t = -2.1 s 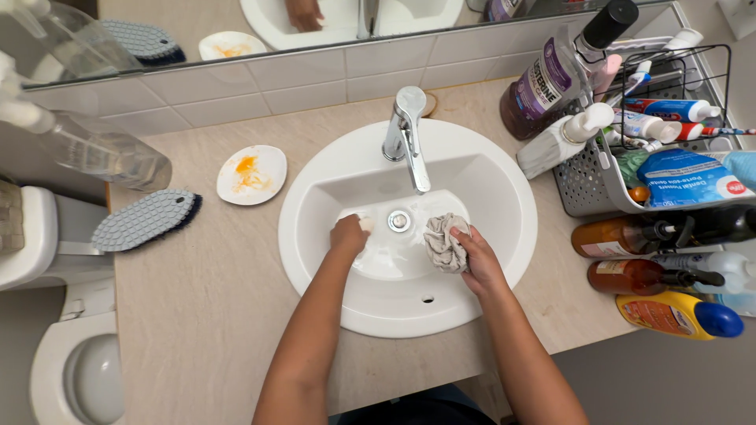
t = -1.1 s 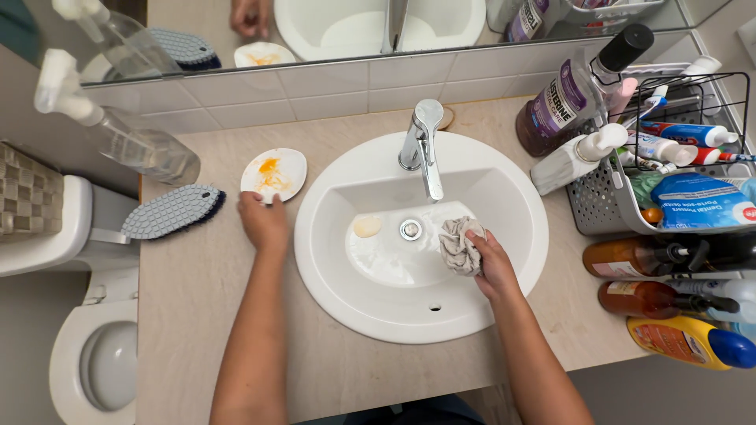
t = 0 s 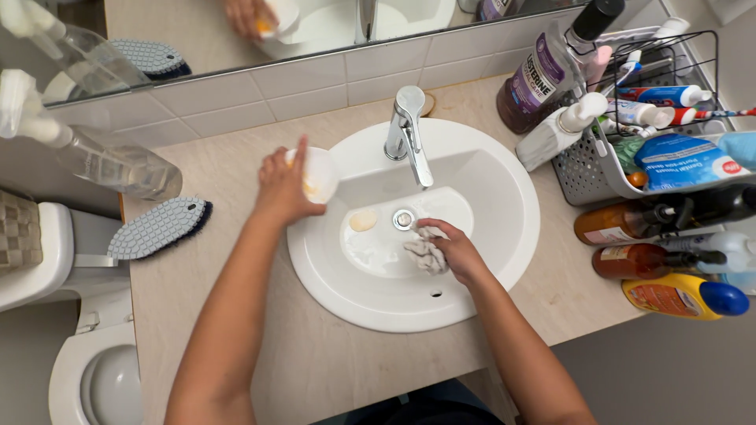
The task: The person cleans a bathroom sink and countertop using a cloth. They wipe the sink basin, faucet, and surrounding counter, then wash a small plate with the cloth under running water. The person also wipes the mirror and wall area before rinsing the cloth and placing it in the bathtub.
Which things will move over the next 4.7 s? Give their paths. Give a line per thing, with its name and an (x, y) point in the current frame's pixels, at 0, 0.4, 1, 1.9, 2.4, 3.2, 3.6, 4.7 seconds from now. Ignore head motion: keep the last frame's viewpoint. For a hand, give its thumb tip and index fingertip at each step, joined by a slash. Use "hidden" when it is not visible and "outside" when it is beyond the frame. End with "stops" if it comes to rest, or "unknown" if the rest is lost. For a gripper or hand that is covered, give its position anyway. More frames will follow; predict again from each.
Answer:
small white soap dish: (313, 175) (417, 224) (421, 219) (439, 220) (434, 216) (425, 216) (422, 219) (411, 229)
crumpled grey-white cloth: (428, 250) (442, 251) (450, 136) (470, 134) (470, 134) (464, 141) (454, 169) (433, 227)
left hand: (321, 212)/(301, 137) (422, 263)/(413, 188) (400, 214)/(397, 212) (428, 211)/(420, 202) (431, 207)/(423, 195) (407, 210)/(402, 203) (405, 219)/(405, 216) (394, 237)/(393, 232)
right hand: (431, 240)/(417, 224) (436, 215)/(426, 223) (435, 170)/(445, 120) (432, 141)/(413, 100) (429, 138)/(413, 94) (431, 154)/(409, 102) (423, 151)/(412, 111) (442, 252)/(421, 233)

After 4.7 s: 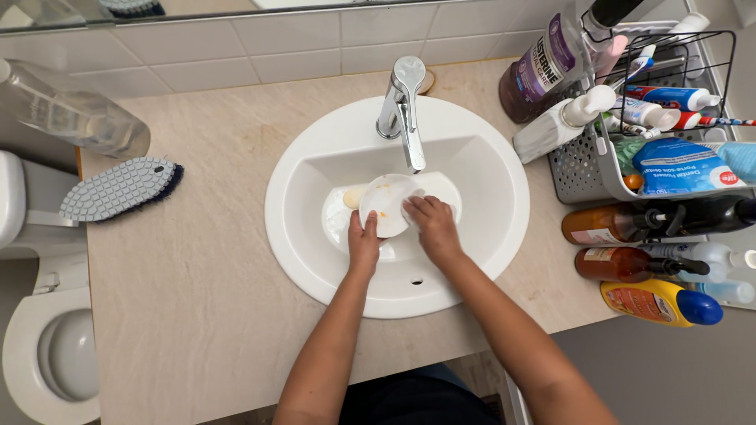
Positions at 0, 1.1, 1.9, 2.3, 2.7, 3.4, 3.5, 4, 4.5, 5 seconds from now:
small white soap dish: (390, 205) (385, 202) (395, 207) (390, 200) (386, 204) (362, 216) (359, 216) (353, 215) (352, 200) (356, 208)
crumpled grey-white cloth: (412, 205) (393, 217) (409, 204) (414, 191) (414, 190) (378, 201) (374, 201) (368, 198) (353, 199) (369, 193)
left hand: (371, 212)/(371, 208) (369, 211)/(367, 205) (372, 208)/(381, 208) (368, 198)/(376, 201) (370, 201)/(374, 201) (345, 216)/(346, 220) (342, 217)/(343, 219) (334, 213)/(337, 217) (319, 191)/(333, 196) (322, 199)/(335, 202)
right hand: (418, 232)/(400, 211) (415, 242)/(390, 213) (414, 233)/(390, 212) (422, 216)/(400, 195) (418, 215)/(396, 195) (386, 211)/(370, 182) (387, 211)/(371, 180) (371, 211)/(361, 179) (363, 213)/(332, 192) (370, 215)/(343, 196)

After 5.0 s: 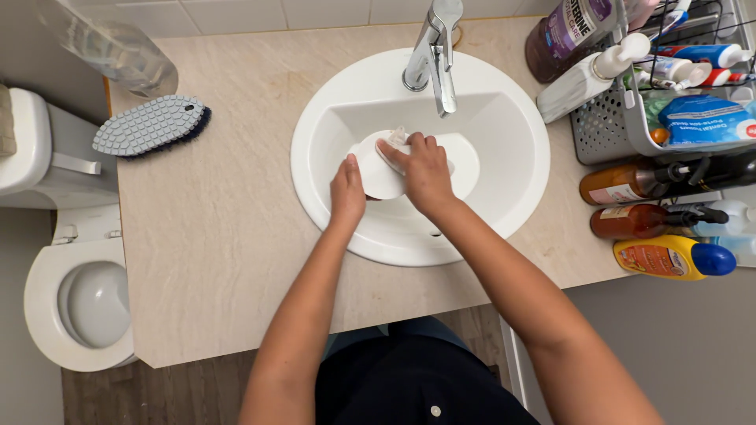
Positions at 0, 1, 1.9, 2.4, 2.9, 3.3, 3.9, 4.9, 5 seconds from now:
crumpled grey-white cloth: (398, 146) (387, 164) (384, 174) (405, 159) (410, 158) (408, 160) (402, 158) (384, 160) (383, 163)
left hand: (349, 153)/(358, 159) (357, 161)/(373, 167) (352, 158)/(364, 172) (355, 160)/(359, 177) (359, 169)/(359, 183) (363, 168)/(362, 177) (361, 171)/(361, 179) (376, 187)/(364, 167) (376, 188)/(364, 169)
right hand: (398, 169)/(372, 148) (396, 175)/(366, 160) (398, 191)/(368, 168) (421, 180)/(388, 160) (416, 175)/(393, 150) (408, 175)/(390, 147) (400, 177)/(382, 149) (392, 189)/(365, 164) (394, 185)/(364, 164)

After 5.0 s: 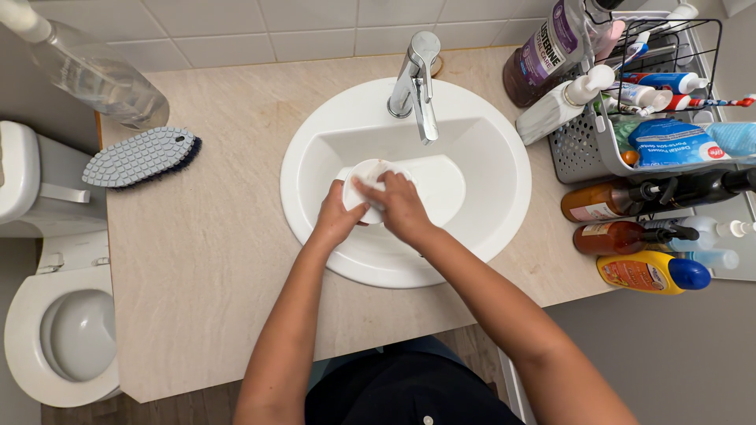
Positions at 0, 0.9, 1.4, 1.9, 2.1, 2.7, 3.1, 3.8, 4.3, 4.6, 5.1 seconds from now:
small white soap dish: (371, 191) (374, 195) (369, 195) (373, 187) (373, 192) (376, 198) (379, 196) (371, 181) (357, 178) (362, 190) (366, 189)
crumpled grey-white cloth: (373, 181) (369, 186) (373, 177) (379, 174) (368, 188) (373, 189) (380, 178) (364, 195) (381, 189) (393, 174) (391, 173)
left hand: (367, 205)/(355, 187) (365, 206)/(357, 185) (366, 204)/(358, 190) (370, 198)/(362, 180) (371, 199)/(364, 186) (373, 202)/(365, 189) (377, 204)/(369, 190) (349, 194)/(345, 179) (339, 177)/(344, 181) (356, 193)/(349, 190) (366, 200)/(350, 186)
right hand: (384, 202)/(354, 182) (371, 203)/(345, 182) (377, 201)/(355, 178) (379, 196)/(356, 176) (371, 192)/(353, 178) (379, 201)/(355, 184) (377, 195)/(357, 178) (383, 212)/(349, 205) (390, 210)/(364, 193) (409, 197)/(381, 172) (396, 194)/(379, 160)

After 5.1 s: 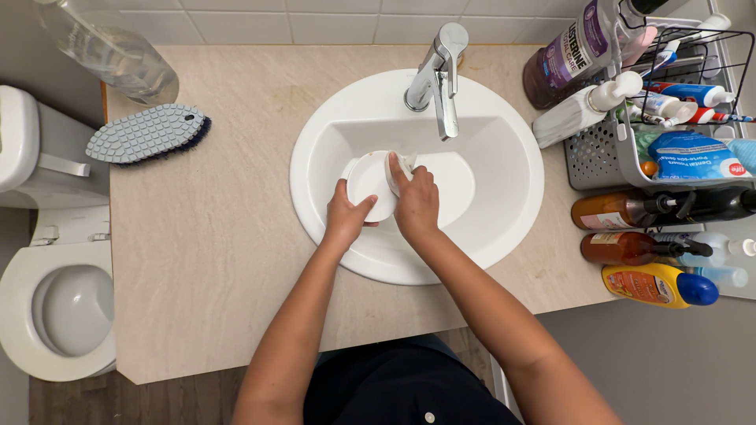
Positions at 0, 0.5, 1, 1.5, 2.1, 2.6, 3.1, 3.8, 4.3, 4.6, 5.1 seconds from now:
small white soap dish: (374, 185) (373, 184) (386, 178) (420, 175) (439, 177) (414, 173) (400, 174) (436, 173) (444, 168) (421, 167) (421, 168)
crumpled grey-white cloth: (400, 170) (404, 171) (468, 183) (487, 111) (510, 89) (457, 169) (419, 177) (454, 159) (448, 183) (424, 174) (430, 176)
left hand: (374, 197)/(358, 181) (368, 187)/(358, 178) (373, 175)/(367, 177) (409, 161)/(403, 153) (430, 158)/(423, 160) (397, 158)/(396, 161) (381, 167)/(379, 166) (434, 156)/(429, 150) (440, 158)/(449, 145) (410, 149)/(407, 140) (405, 155)/(405, 148)
right hand: (404, 192)/(388, 157) (415, 195)/(398, 155) (485, 159)/(474, 163) (467, 111)/(478, 77) (438, 89)/(447, 37) (460, 152)/(454, 135) (407, 192)/(391, 168) (452, 176)/(453, 152) (462, 176)/(462, 172) (422, 179)/(420, 174) (418, 193)/(416, 184)

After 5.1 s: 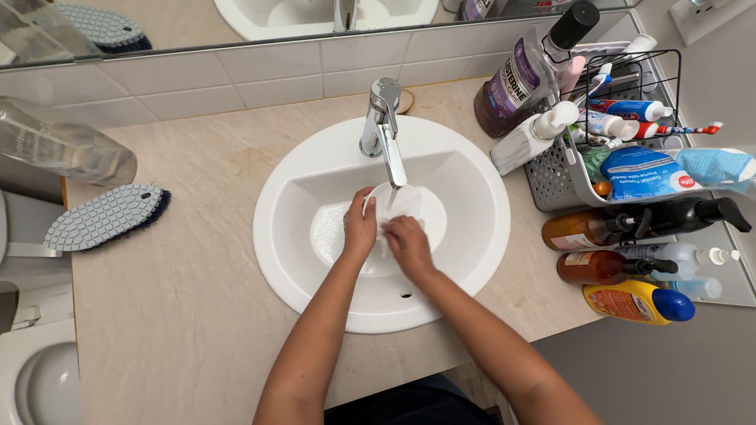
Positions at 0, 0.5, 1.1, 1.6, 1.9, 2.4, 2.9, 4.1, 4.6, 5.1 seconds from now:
small white soap dish: (390, 209) (388, 207) (393, 219) (397, 213) (402, 215) (398, 209) (394, 221) (343, 210) (341, 211) (336, 203)
crumpled grey-white cloth: (398, 216) (405, 217) (404, 208) (403, 213) (411, 216) (404, 209) (399, 224) (393, 262) hidden hidden
left hand: (372, 198)/(372, 190) (373, 196)/(369, 197) (382, 208)/(385, 190) (386, 215)/(383, 203) (397, 212)/(391, 201) (392, 209)/(385, 195) (395, 241)/(395, 220) (322, 201)/(318, 191) (319, 199)/(318, 191) (313, 189)/(312, 182)
right hand: (388, 234)/(385, 226) (412, 199)/(410, 201) (417, 179)/(411, 171) (398, 204)/(397, 197) (394, 149)/(377, 119) (409, 174)/(410, 147) (407, 210)/(406, 214) (389, 270)/(397, 270) (391, 266)/(400, 271) (392, 265)/(401, 270)

